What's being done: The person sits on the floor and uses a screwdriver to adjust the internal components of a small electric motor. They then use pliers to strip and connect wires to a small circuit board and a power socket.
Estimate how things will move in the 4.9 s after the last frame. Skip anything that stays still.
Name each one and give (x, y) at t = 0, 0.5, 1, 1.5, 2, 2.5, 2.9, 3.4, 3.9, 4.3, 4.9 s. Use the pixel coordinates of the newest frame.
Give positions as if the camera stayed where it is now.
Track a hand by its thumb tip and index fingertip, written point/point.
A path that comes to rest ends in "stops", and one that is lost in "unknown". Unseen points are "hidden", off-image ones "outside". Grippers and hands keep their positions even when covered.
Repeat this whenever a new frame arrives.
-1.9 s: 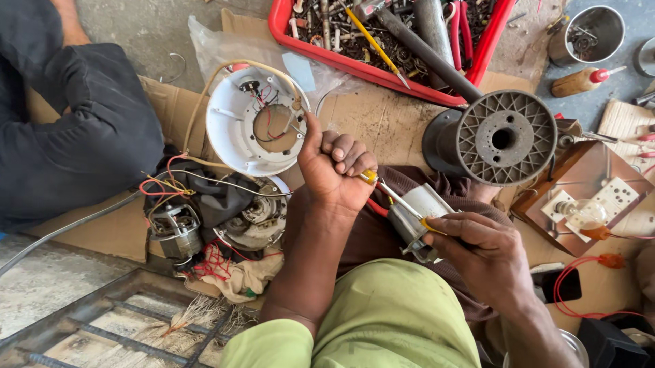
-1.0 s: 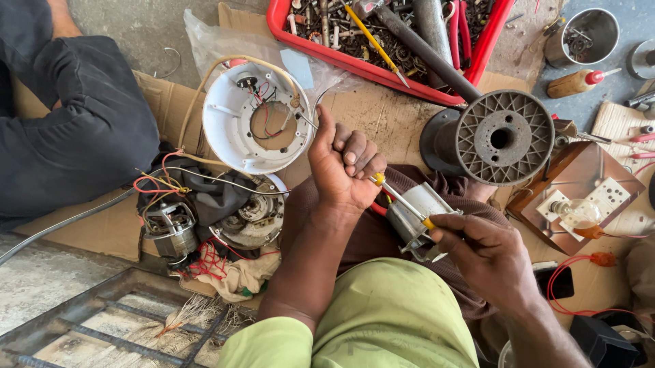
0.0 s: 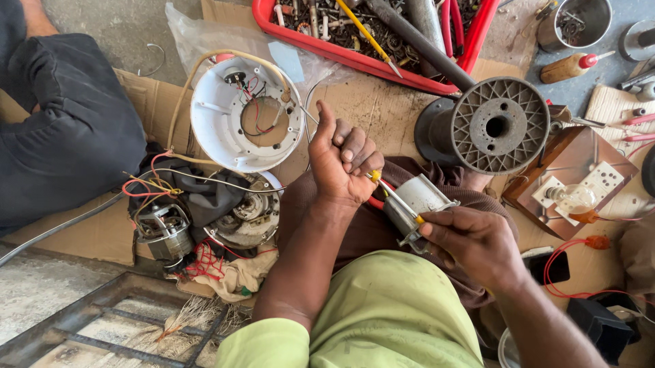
yellow-handled screwdriver: (353, 157) (367, 155) (379, 160) (378, 153) (381, 129) (372, 141) (352, 118) (358, 123) (354, 127) (336, 135) (369, 150)
long yellow tool with metal ends: (423, 222) (456, 248) (429, 230) (447, 278) (431, 250) (423, 240) (428, 199) (425, 203) (431, 246) (486, 265) (413, 64)
left hand: (317, 102)/(334, 143) (339, 103)/(356, 135) (354, 101)/(366, 141) (355, 99)/(367, 133) (369, 71)/(377, 111) (354, 83)/(367, 121) (315, 65)/(340, 98) (331, 59)/(344, 98) (344, 74)/(339, 113) (323, 101)/(334, 115) (368, 143)/(363, 138)
right hand: (427, 231)/(423, 223) (417, 220)/(411, 204) (417, 224)/(405, 216) (417, 225)/(410, 220) (428, 219)/(419, 208) (434, 262)/(414, 243) (431, 214)/(429, 197) (429, 215)/(427, 194) (422, 219)/(409, 211) (455, 217)/(452, 210) (438, 127)/(455, 71)

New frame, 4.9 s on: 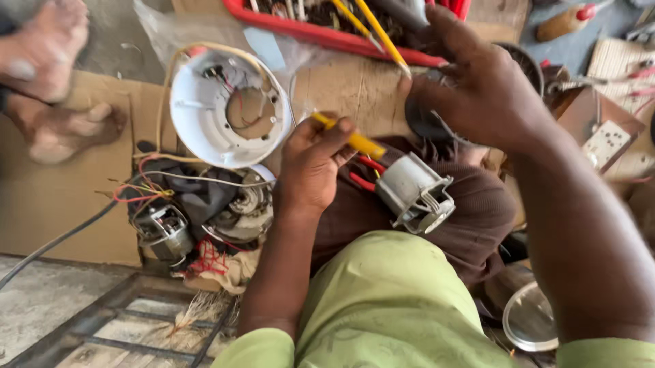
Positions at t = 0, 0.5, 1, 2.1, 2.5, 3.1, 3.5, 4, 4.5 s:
silver electric motor: (414, 192) (414, 192) (409, 191) (415, 208) (437, 204) (437, 200) (436, 203) (433, 207) (433, 208)
red-handled pliers: (366, 174) (366, 174) (366, 181) (374, 185) (376, 158) (400, 175) (403, 174) (398, 174) (398, 176)
yellow-handled screwdriver: (348, 136) (496, 161) (457, 215) (479, 227) (494, 233) stops
thin metal pick with yellow sleeve: hidden hidden hidden (382, 166) (375, 187) hidden hidden hidden hidden
left hand: (345, 129)/(340, 124) (361, 162)/(362, 144) (359, 202)/(376, 165) (377, 166)/(356, 158) (364, 147)/(350, 144) (387, 167)/(383, 150) (389, 161)/(386, 151) (380, 152)/(384, 148) (385, 147)/(389, 141)
right hand: (418, 101)/(429, 35) (464, 162)/(468, 164) (416, 235)/(448, 192) (433, 245)/(443, 206) (455, 248)/(459, 213) (456, 245)/(460, 216) (457, 247)/(457, 209) (454, 250)/(455, 207) (450, 251)/(454, 208)

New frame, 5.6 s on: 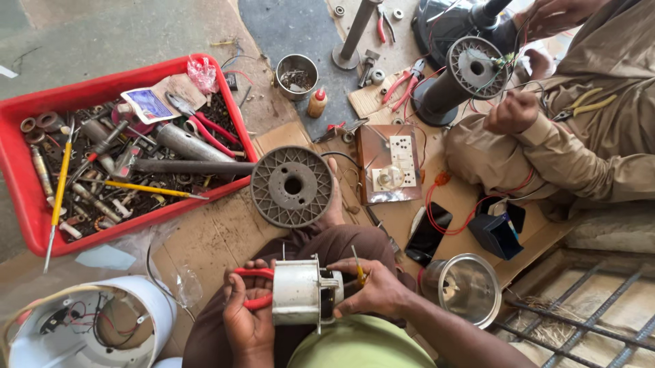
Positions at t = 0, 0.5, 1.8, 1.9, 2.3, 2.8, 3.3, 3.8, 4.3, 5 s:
silver electric motor: (305, 292) (285, 302) (282, 302) (279, 306) (279, 312) (282, 305) stops
red-handled pliers: (256, 287) (241, 307) (231, 303) (228, 307) (235, 313) (239, 297) (236, 294) (236, 293) stops
yellow-handled screwdriver: (360, 273) (340, 276) (341, 276) (339, 278) (333, 287) (352, 305) (346, 303) (343, 306) stops
thin metal pick with yellow sleeve: hidden (250, 276) (227, 280) (229, 281) (241, 280) (254, 270) stops
left hand: (230, 278)/(238, 267) (205, 291)/(216, 290) (204, 301)/(203, 285) (199, 302)/(204, 283) (199, 301)/(215, 296) (219, 281)/(231, 280) (222, 279)/(231, 279) stops
right hand: (338, 315)/(328, 269) (321, 317)/(308, 281) (329, 314)/(315, 291) (326, 316)/(312, 294) (320, 319)/(310, 291) (361, 312)/(355, 300) (352, 312)/(346, 300) (351, 310)/(345, 303) (350, 309)/(345, 306) (344, 320)/(340, 308)

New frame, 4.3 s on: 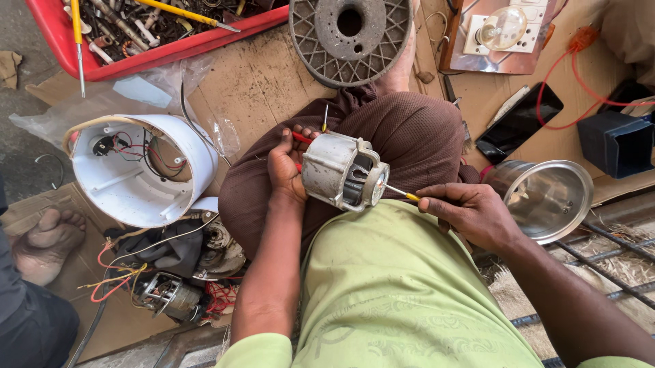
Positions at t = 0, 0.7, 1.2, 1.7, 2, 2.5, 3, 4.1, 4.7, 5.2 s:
silver electric motor: (343, 172) (346, 173) (346, 177) (345, 175) (344, 177) (340, 176) (348, 174) (349, 168) (351, 167) (358, 157)
red-handled pliers: (301, 147) (304, 147) (306, 151) (305, 149) (304, 149) (298, 147) (308, 142) (306, 136) (306, 139) (311, 125)
yellow-handled screwdriver: (417, 198) (412, 204) (428, 220) (419, 207) (410, 207) (423, 210) (419, 210) (418, 205) (433, 210) (444, 201)
thin metal pick with yellow sleeve: (324, 126) (324, 126) (326, 132) (326, 130) (323, 131) (319, 126) (329, 130) (329, 122) (329, 124) (335, 107)
left hand: (287, 128)/(298, 131) (288, 128)/(300, 129) (293, 133)/(303, 134) (291, 130)/(303, 133) (290, 131)/(300, 132) (283, 129)/(294, 129) (296, 129)/(305, 129) (293, 124)/(305, 124) (292, 123)/(303, 120) (298, 115)/(311, 114)
right hand: (423, 204)/(417, 198) (414, 216)/(414, 202) (417, 205)/(418, 213) (420, 218)/(414, 199) (408, 217)/(404, 204) (420, 202)/(415, 203) (422, 214)/(413, 202) (420, 211)/(413, 195) (423, 199)/(423, 199) (441, 190)/(440, 196)

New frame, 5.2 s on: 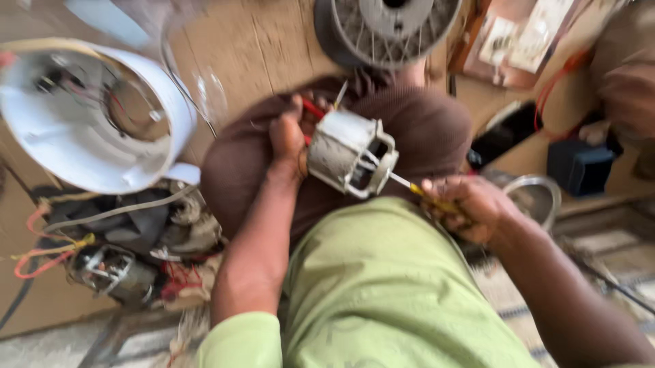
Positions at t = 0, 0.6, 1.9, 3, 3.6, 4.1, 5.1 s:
silver electric motor: (351, 153) (334, 177) (342, 162) (343, 166) (341, 163) (342, 168) (344, 169)
red-handled pliers: (311, 116) (297, 145) (308, 127) (310, 130) stops
yellow-handled screwdriver: (430, 198) (414, 214) (416, 203) (410, 196) (407, 192) (416, 198) (416, 210)
thin metal pick with yellow sleeve: (337, 102) (319, 133) (332, 118) (333, 122) (331, 119) (331, 125) (334, 125)
left hand: (300, 104)/(313, 105) (281, 135)/(295, 135) (296, 108)/(308, 107) (299, 114)/(310, 115) stops
right hand: (429, 187)/(426, 194) (407, 206)/(408, 212) (410, 189)/(408, 192) (413, 196)/(410, 199) (410, 198)/(412, 186) (409, 203)/(412, 189) (409, 197)/(411, 204)

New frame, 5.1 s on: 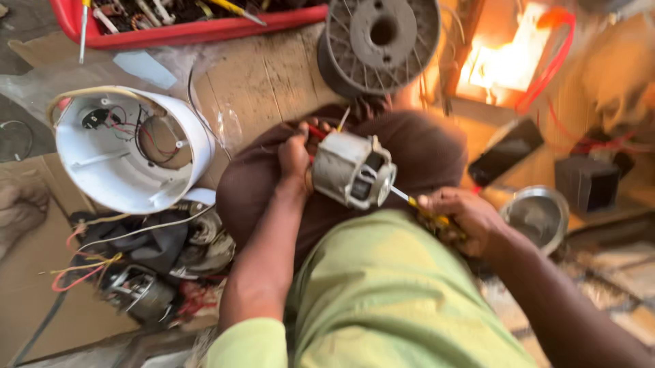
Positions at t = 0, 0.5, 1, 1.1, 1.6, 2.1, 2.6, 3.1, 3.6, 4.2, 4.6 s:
silver electric motor: (352, 171) (351, 165) (355, 160) (351, 163) (351, 170) (351, 158) (350, 162) (346, 166) (354, 155) (358, 161) (354, 166)
red-handled pliers: (316, 136) (315, 134) (319, 122) (318, 127) (319, 133) (314, 123) (315, 127) (313, 134) (317, 123) (321, 128) (317, 133)
yellow-handled screwdriver: (427, 212) (422, 197) (436, 203) (428, 201) (434, 209) (426, 193) (422, 191) (416, 196) (432, 196) (441, 201) (419, 197)
thin metal pick with yellow sleeve: (340, 127) (339, 122) (344, 115) (343, 119) (343, 128) (340, 113) (339, 119) (335, 125) (342, 110) (346, 118) (342, 122)
right hand: (419, 198)/(422, 205) (421, 205)/(420, 191) (428, 189)/(423, 193) (427, 196)/(425, 196) (421, 191)/(425, 197) (423, 191)/(422, 190) (419, 201)/(422, 187) (411, 197)/(412, 186) (424, 188)/(422, 186) (428, 187)/(428, 189) (423, 202)/(425, 192)

